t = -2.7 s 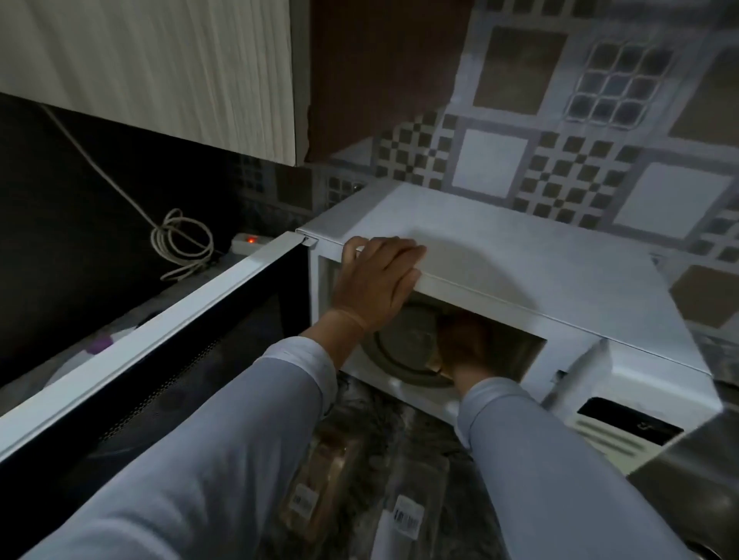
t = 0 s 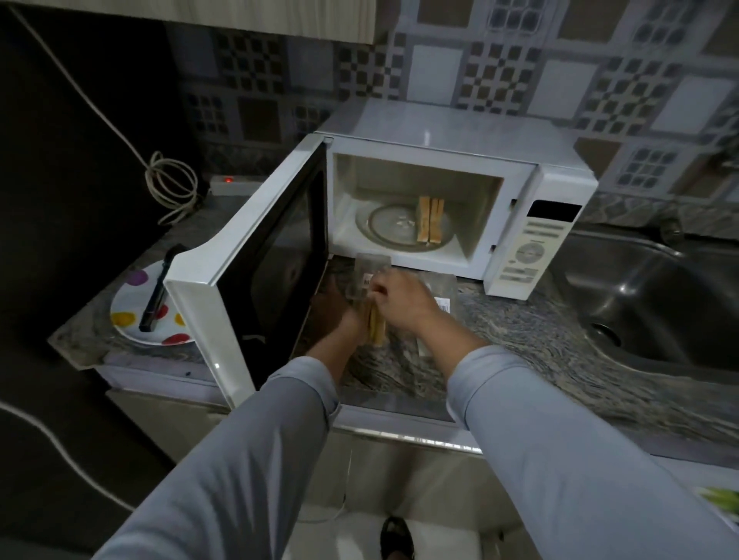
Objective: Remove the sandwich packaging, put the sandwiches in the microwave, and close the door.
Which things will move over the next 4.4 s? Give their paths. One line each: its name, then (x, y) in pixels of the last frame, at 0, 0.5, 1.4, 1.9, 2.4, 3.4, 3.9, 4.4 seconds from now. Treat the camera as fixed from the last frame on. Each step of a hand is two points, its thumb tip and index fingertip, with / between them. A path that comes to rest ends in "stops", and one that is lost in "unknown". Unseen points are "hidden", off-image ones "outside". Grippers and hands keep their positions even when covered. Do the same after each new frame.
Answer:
sandwich with yellow filling: (372, 320) (370, 316) (365, 317) (371, 319) (407, 295) (408, 221) (397, 206) (393, 213)
clear plastic sandwich container: (367, 303) (375, 290) (370, 286) (370, 291) (364, 297) (350, 312) stops
left hand: (361, 290)/(335, 283) (364, 257)/(376, 258) (354, 254)/(369, 254) (351, 257)/(363, 255) (348, 265)/(349, 262) (397, 132)/(401, 117) (394, 137)/(394, 137) (395, 134)/(397, 133)
right hand: (371, 290)/(370, 292) (401, 285)/(398, 282) (376, 273)/(372, 280) (381, 282)/(387, 286) (404, 265)/(417, 272) (416, 187)/(413, 200) (394, 192)/(401, 187) (389, 199)/(391, 199)

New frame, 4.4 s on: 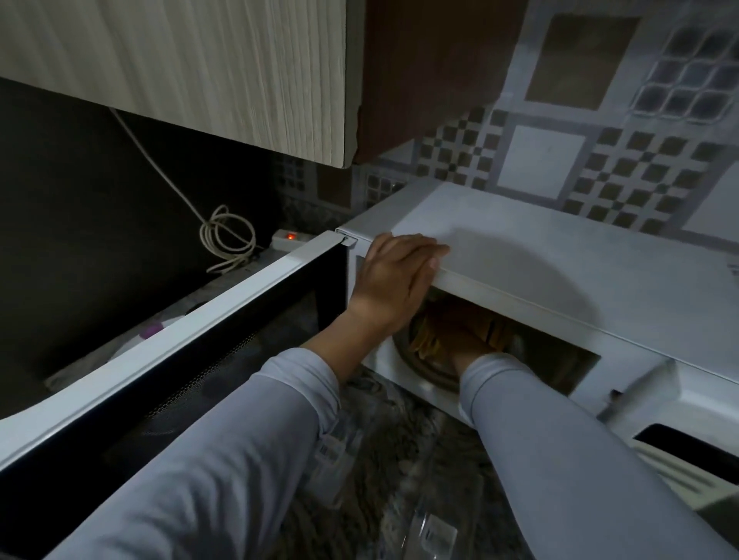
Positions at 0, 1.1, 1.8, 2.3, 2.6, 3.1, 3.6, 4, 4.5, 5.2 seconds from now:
clear plastic sandwich container: (335, 453) (330, 476) (294, 514) (285, 520) (285, 520) (285, 520) (285, 520) (339, 486) (385, 379) (531, 214)
clear plastic sandwich container: (436, 529) (436, 529) (436, 529) (453, 533) (455, 515) (462, 523) (463, 502) (463, 505) (581, 424) (638, 233)
left hand: (431, 254)/(441, 247) (319, 445)/(302, 440) (328, 409)/(336, 405) (411, 522)/(404, 506) (418, 534)/(408, 517) (416, 513)/(410, 512) (386, 471)/(363, 401) (397, 461)/(360, 388) (472, 355)/(416, 260) (564, 229)/(504, 173)
right hand: (429, 316)/(436, 311) (380, 485)/(396, 480) (390, 455)/(402, 445) (475, 540)/outside (495, 547)/(506, 559) (491, 549)/outside (428, 493)/(466, 464) (454, 494)/(504, 484) (549, 418)/(648, 404) (599, 229)/(679, 203)

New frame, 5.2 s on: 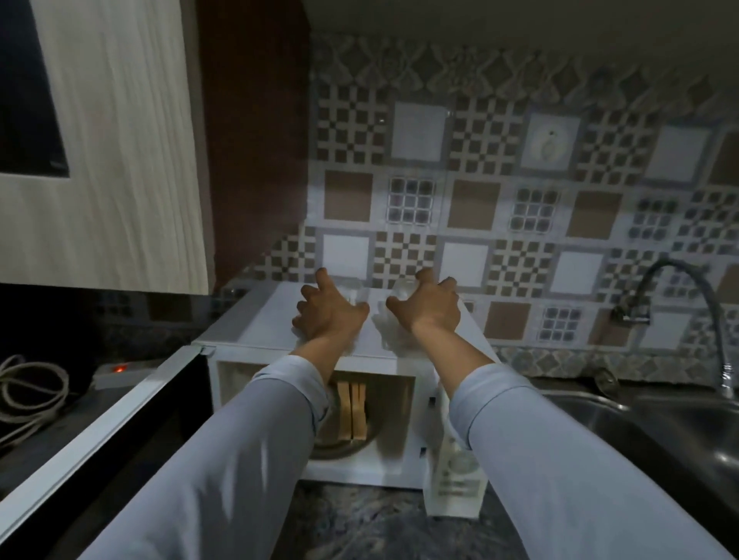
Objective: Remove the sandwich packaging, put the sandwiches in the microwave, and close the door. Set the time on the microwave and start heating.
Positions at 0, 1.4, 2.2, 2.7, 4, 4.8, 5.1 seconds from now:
white microwave door: (121, 462) (121, 462) outside outside (312, 437) (311, 429) (309, 426)
clear plastic sandwich container: (344, 296) (326, 312) (336, 302) stops
clear plastic sandwich container: (406, 293) (396, 307) (410, 307) stops
left hand: (369, 300)/(323, 271) (321, 286)/(280, 285) (11, 435)/(70, 479) (225, 478)/(242, 445) (390, 380)/(383, 337) (386, 453)/(370, 409) (381, 558)/(330, 528)
right hand: (388, 295)/(420, 272) (371, 308)/(395, 290) outside (268, 529)/(287, 478) (402, 373)/(406, 344) (412, 418)/(412, 382) (436, 549)/(431, 545)

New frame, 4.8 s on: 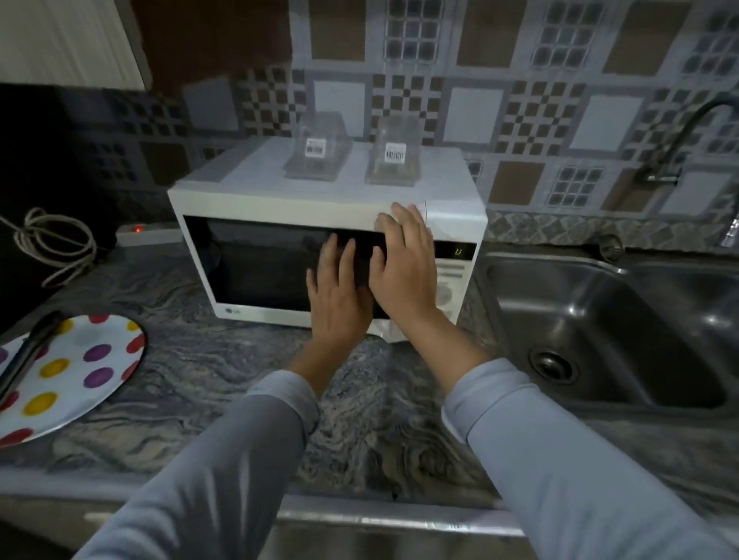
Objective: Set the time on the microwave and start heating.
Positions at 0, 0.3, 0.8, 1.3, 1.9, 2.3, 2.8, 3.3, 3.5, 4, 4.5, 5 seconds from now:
left hand: (362, 285)/(348, 247) (362, 368)/(322, 348) (364, 372)/(328, 347) (366, 373)/(328, 346) (366, 373)/(329, 346) (365, 372)/(329, 345) (363, 370)/(331, 347) (345, 378)/(340, 358) stops
right hand: (382, 250)/(385, 219) (406, 362)/(403, 361) (430, 324)/(417, 346) (428, 315)/(421, 342) (423, 305)/(412, 334) (429, 298)/(412, 336) (397, 373)/(401, 380) (397, 388)/(401, 388) stops

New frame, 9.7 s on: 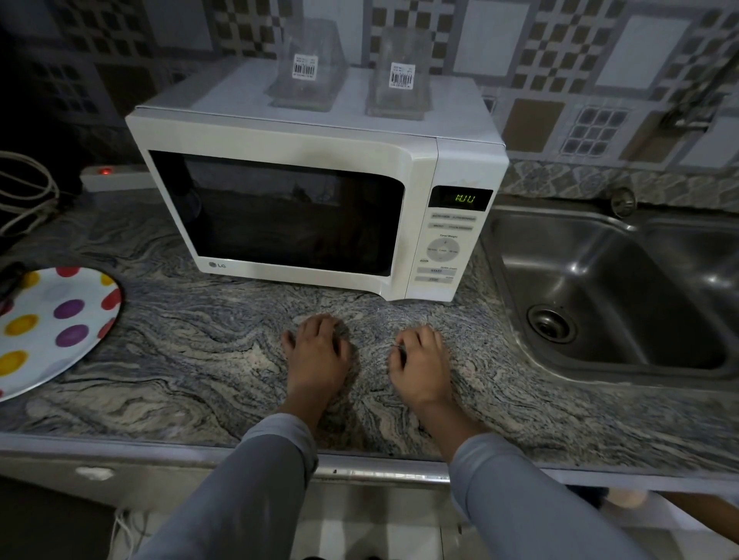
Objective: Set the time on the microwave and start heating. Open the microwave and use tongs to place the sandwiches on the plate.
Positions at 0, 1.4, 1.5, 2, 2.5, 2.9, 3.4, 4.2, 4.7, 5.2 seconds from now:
white microwave door: (283, 211) (283, 211) (283, 211) (283, 211) (303, 215) (310, 227) (228, 306) outside outside outside
left hand: (339, 337)/(334, 319) (341, 336)/(334, 319) (342, 336)/(334, 319) (355, 184)/(346, 144) (381, 132)/(360, 126) (385, 135)/(362, 119) (264, 193)/(254, 148) outside outside outside
right hand: (397, 349)/(400, 347) (427, 287)/(423, 294) (419, 287)/(415, 290) (391, 262)/(383, 243) (392, 262)/(396, 251) (373, 285)/(378, 271) (258, 316)/(285, 262) outside outside outside

